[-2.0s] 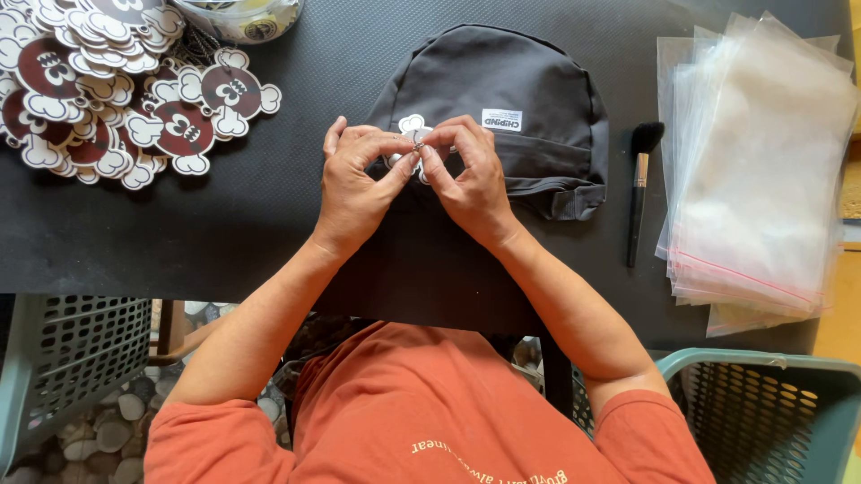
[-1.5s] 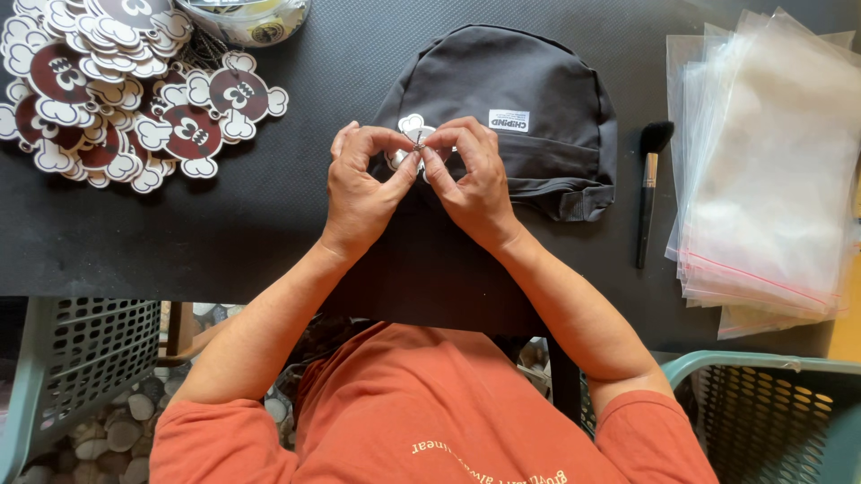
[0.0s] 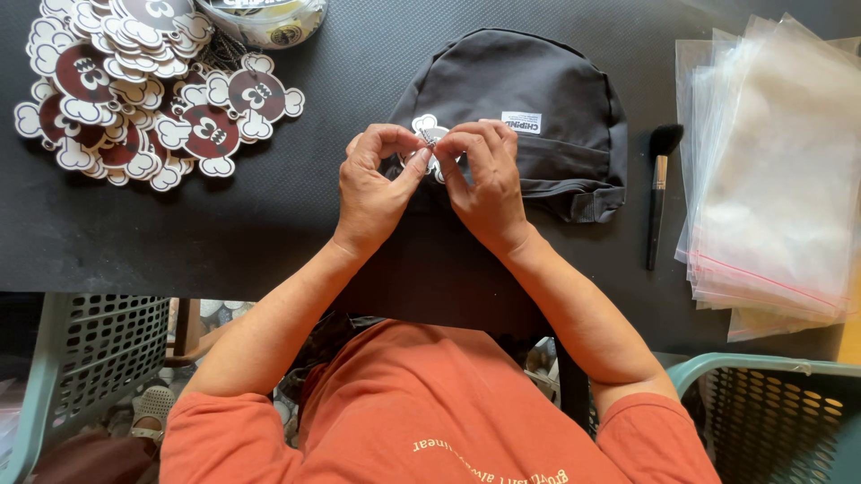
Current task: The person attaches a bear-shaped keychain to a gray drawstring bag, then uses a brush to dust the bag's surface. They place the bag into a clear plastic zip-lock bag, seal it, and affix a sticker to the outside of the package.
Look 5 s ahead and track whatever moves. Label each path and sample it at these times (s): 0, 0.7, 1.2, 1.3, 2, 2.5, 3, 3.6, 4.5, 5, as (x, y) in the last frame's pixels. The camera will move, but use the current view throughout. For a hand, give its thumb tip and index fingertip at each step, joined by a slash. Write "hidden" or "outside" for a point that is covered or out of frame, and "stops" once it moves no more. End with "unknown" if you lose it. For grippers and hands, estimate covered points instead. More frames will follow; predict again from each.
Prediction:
left hand: (428, 155)/(418, 147) (431, 155)/(432, 149) (432, 150)/(438, 125) (433, 143)/(439, 125) (434, 150)/(430, 127) (438, 151)/(428, 125) (441, 153)/(446, 135) (440, 155)/(438, 144) (442, 150)/(439, 144) (446, 149)/(442, 142)
right hand: (435, 148)/(439, 147) (437, 150)/(443, 148) (442, 142)/(446, 141) (443, 140)/(447, 139) (445, 139)/(448, 138) (445, 139)/(450, 138) (447, 141)/(451, 139) (445, 144)/(448, 142) (450, 140)/(454, 140) (452, 140)/(456, 140)

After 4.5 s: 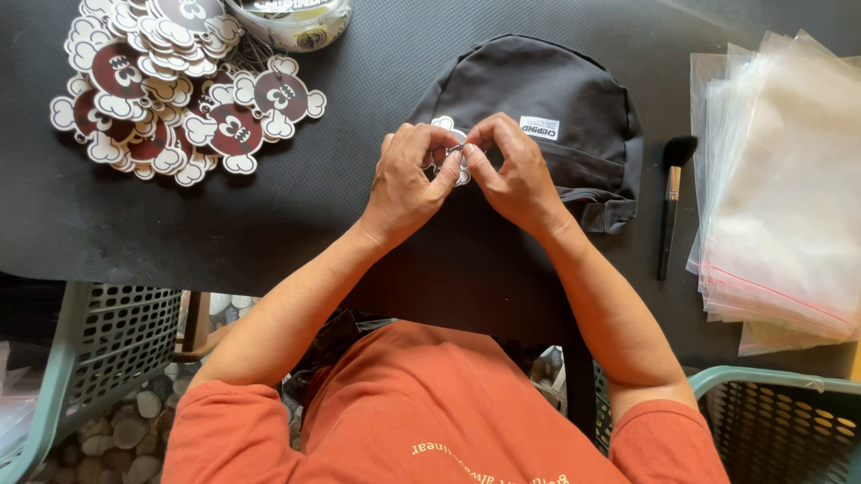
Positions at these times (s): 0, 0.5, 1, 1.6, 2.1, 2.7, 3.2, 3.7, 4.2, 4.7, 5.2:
maroon and white skull-and-bones tag: (447, 148) (446, 151) (447, 155) (444, 158) (445, 161) (447, 161) (457, 147) (464, 136) (458, 137) (462, 136) (468, 124)
left hand: (459, 155)/(455, 149) (463, 154)/(459, 147) (466, 153)/(462, 146) (467, 151)/(468, 143) (465, 156)/(460, 148) (462, 150)/(465, 146) (459, 155)/(454, 144) (455, 149)/(450, 140) (461, 155)/(457, 143) (456, 156)/(455, 145) (442, 146)/(439, 128)
right hand: (467, 145)/(470, 145) (468, 146)/(472, 146) (469, 145)/(473, 146) (473, 141)/(473, 146) (470, 144)/(474, 149) (470, 142)/(470, 146) (447, 194)/(469, 118) (458, 181)/(466, 127) (461, 141)/(461, 139) (453, 164)/(480, 109) (461, 162)/(479, 96)

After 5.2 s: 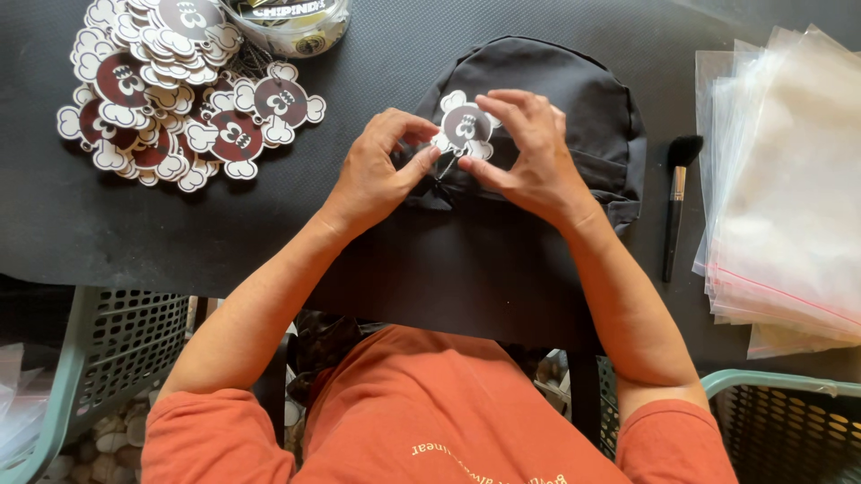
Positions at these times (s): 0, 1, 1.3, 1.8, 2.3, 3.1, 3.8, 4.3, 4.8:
black makeup brush: (677, 200) (677, 200) (677, 200) (677, 200) (677, 200) (672, 201) (595, 118) (594, 115) (563, 189)
left hand: (440, 151)/(436, 133) (457, 112)/(430, 91) (465, 106)/(433, 77) (463, 112)/(437, 80) (459, 102)/(436, 79) (452, 97)/(441, 78) (445, 89)/(448, 76) (444, 90)/(449, 76) (462, 105)/(447, 77)
right hand: (460, 166)/(477, 100) (487, 157)/(509, 102) (533, 137)/(550, 109) (533, 135)/(546, 113) (534, 135)/(542, 115) (676, 224)/(684, 221) (610, 148)/(611, 140) (618, 143)/(617, 133) (604, 209)/(597, 197)

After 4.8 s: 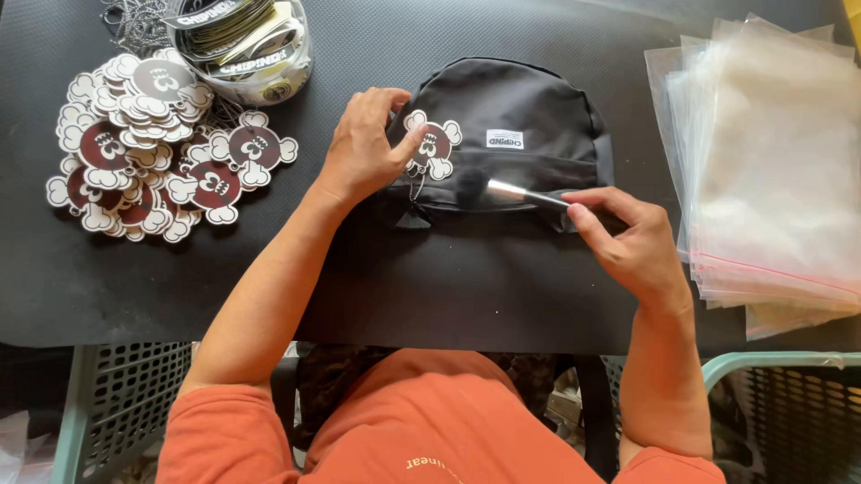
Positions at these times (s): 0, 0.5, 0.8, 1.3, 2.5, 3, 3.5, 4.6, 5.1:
dark gray fabric bag: (500, 140) (505, 135) (505, 133) (499, 137) (500, 138) (498, 140) (499, 139) (502, 140) (557, 124)
maroon and white skull-and-bones tag: (429, 144) (430, 144) (430, 144) (430, 144) (430, 144) (430, 144) (430, 144) (430, 144) (450, 154)
black makeup brush: (527, 196) (619, 137) (590, 120) (629, 109) (577, 165) (512, 139) (562, 158) (646, 151) (646, 151)
left hand: (425, 129)/(408, 106) (497, 174)/(491, 150) (490, 149)/(499, 165) (481, 157)/(484, 178) (452, 212)/(426, 166) (450, 213)/(426, 166) (451, 212)/(425, 167) (454, 229)/(425, 167) (441, 203)/(445, 161)
right hand: (573, 210)/(565, 200) (667, 138)/(657, 137) (649, 118)/(628, 115) (668, 86)/(657, 105) (637, 150)/(620, 156) (557, 143)/(547, 131) (622, 150)/(604, 146) (598, 186)/(626, 156) (715, 139)/(694, 74)

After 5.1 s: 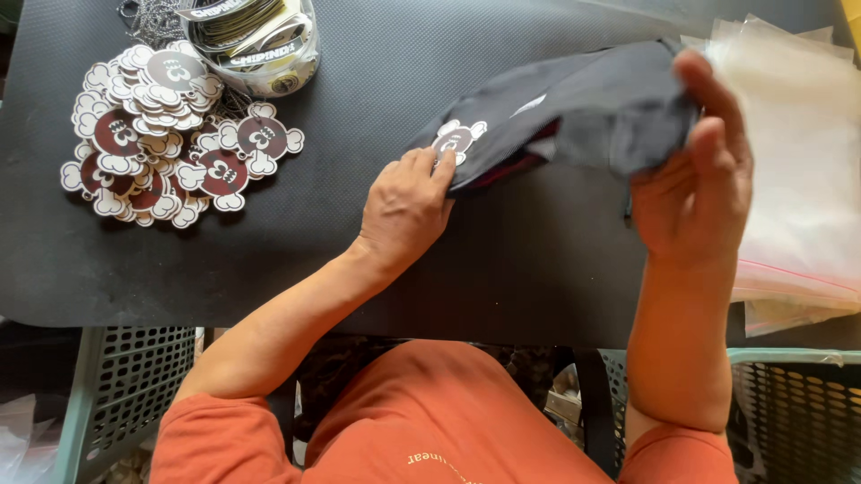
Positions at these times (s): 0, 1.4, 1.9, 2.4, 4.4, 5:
dark gray fabric bag: (558, 114) (473, 134) (470, 131) (471, 133) (663, 93) (485, 202)
black makeup brush: (628, 207) (526, 151) (496, 91) (617, 77) (645, 144) (645, 144)
left hand: (444, 194)/(448, 152) (408, 154)/(401, 134) stops
right hand: (711, 126)/(691, 65) (568, 154)/(560, 146) (541, 97)/(528, 98) (632, 101)/(638, 89) (718, 127)/(748, 117) (635, 185)/(656, 164)

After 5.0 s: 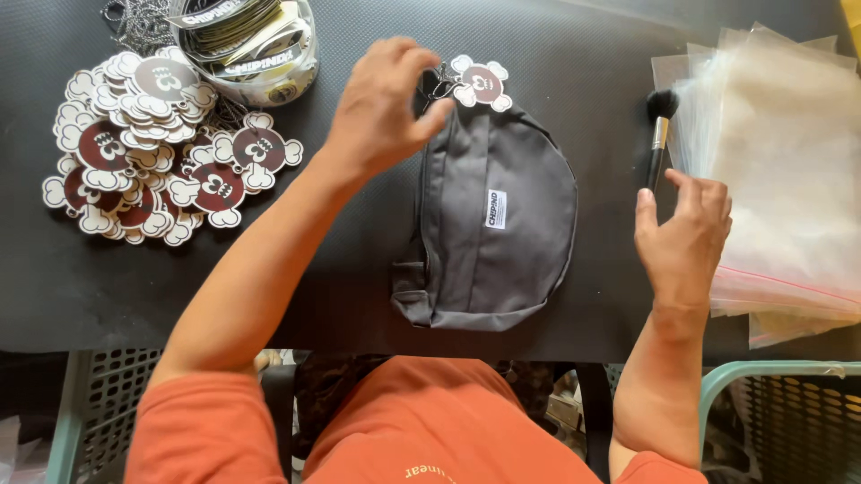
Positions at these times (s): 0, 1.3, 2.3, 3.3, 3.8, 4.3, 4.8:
dark gray fabric bag: (491, 215) (493, 209) (493, 208) (486, 212) (489, 214) (487, 211) (496, 184)
maroon and white skull-and-bones tag: (479, 83) (479, 83) (479, 83) (479, 83) (479, 83) (479, 83) (484, 129)
black makeup brush: (657, 152) (554, 119) (612, 177) (517, 260) (665, 124) (660, 135) (660, 135)
left hand: (443, 105)/(433, 71) (464, 164)/(451, 101) (470, 189)/(469, 134) (436, 208)/(425, 158) (422, 217)/(405, 179) (440, 98)/(413, 84) (455, 98)/(438, 46)
right hand: (643, 195)/(665, 174) (604, 150)/(594, 129) (652, 193)/(639, 199) (563, 258)/(556, 272) (674, 156)/(675, 136) (550, 155)/(560, 132) (551, 115)/(552, 100)

